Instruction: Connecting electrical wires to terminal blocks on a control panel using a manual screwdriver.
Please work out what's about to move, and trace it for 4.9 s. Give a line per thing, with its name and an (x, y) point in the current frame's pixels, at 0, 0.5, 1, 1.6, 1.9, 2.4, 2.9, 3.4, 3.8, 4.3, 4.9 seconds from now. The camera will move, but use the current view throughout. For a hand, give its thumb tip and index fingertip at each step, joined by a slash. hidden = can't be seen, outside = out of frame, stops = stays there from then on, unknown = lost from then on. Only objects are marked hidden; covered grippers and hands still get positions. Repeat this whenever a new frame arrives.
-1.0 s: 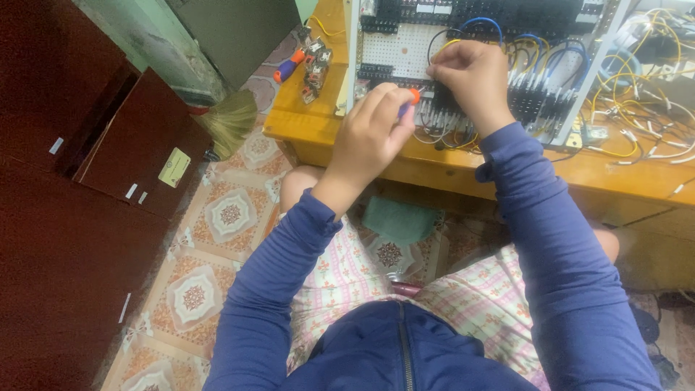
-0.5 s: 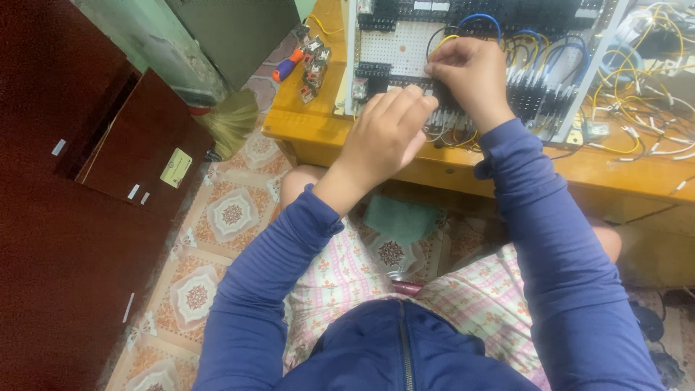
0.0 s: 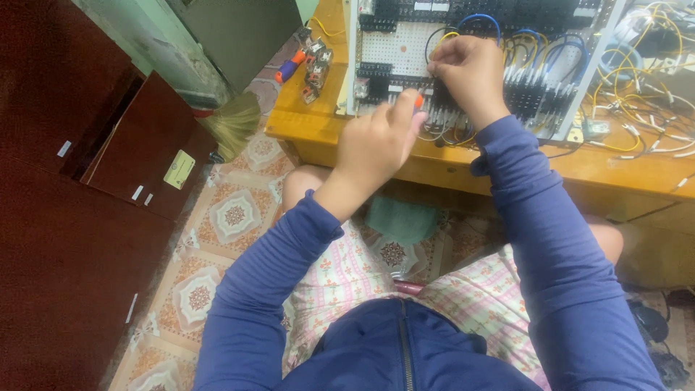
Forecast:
orange and purple screwdriver: (418, 102) (421, 102) (423, 105) (425, 107) (422, 102) (422, 99) (421, 96) (426, 93) (420, 89) (406, 113) (322, 194)
left hand: (419, 117)/(412, 97) (419, 117)/(420, 78) (425, 115)/(424, 88) (426, 120)/(424, 93) (423, 116)/(420, 78) (419, 127)/(432, 86) (430, 105)/(426, 71) (412, 114)/(452, 73) (410, 110)/(453, 76) (385, 124)/(397, 107) (303, 198)/(309, 198)
right hand: (430, 67)/(433, 61) (430, 68)/(432, 61) (430, 68)/(433, 62) (434, 66)/(434, 60) (430, 70)/(434, 63) (431, 74)/(432, 69) (434, 68)/(429, 65) (433, 69)/(429, 65) (427, 70)/(429, 66) (585, 71)/(583, 66) (668, 140)/(669, 139)

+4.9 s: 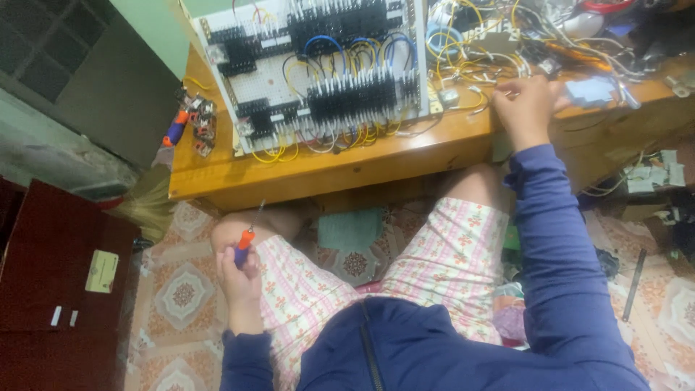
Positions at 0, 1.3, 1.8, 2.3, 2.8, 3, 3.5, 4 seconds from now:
orange and purple screwdriver: (247, 237) (253, 232) (251, 225) (253, 226) (258, 223) (258, 223) (257, 225) (317, 219)
short black wire with white ends: hidden hidden hidden hidden hidden (499, 52) (528, 36) (337, 235)
left hand: (229, 248)/(235, 246) (237, 245)/(240, 238) (243, 244)/(243, 231) (245, 245)/(244, 233) (248, 241)/(249, 230) (247, 242)/(248, 230) (246, 243)/(244, 230) (320, 245)/(331, 237)
right hand: (495, 90)/(496, 89) (464, 25)/outside outside outside (497, 72)/(509, 73) (503, 57)/(511, 62) (543, 27)/(541, 28) (351, 224)/(342, 226)

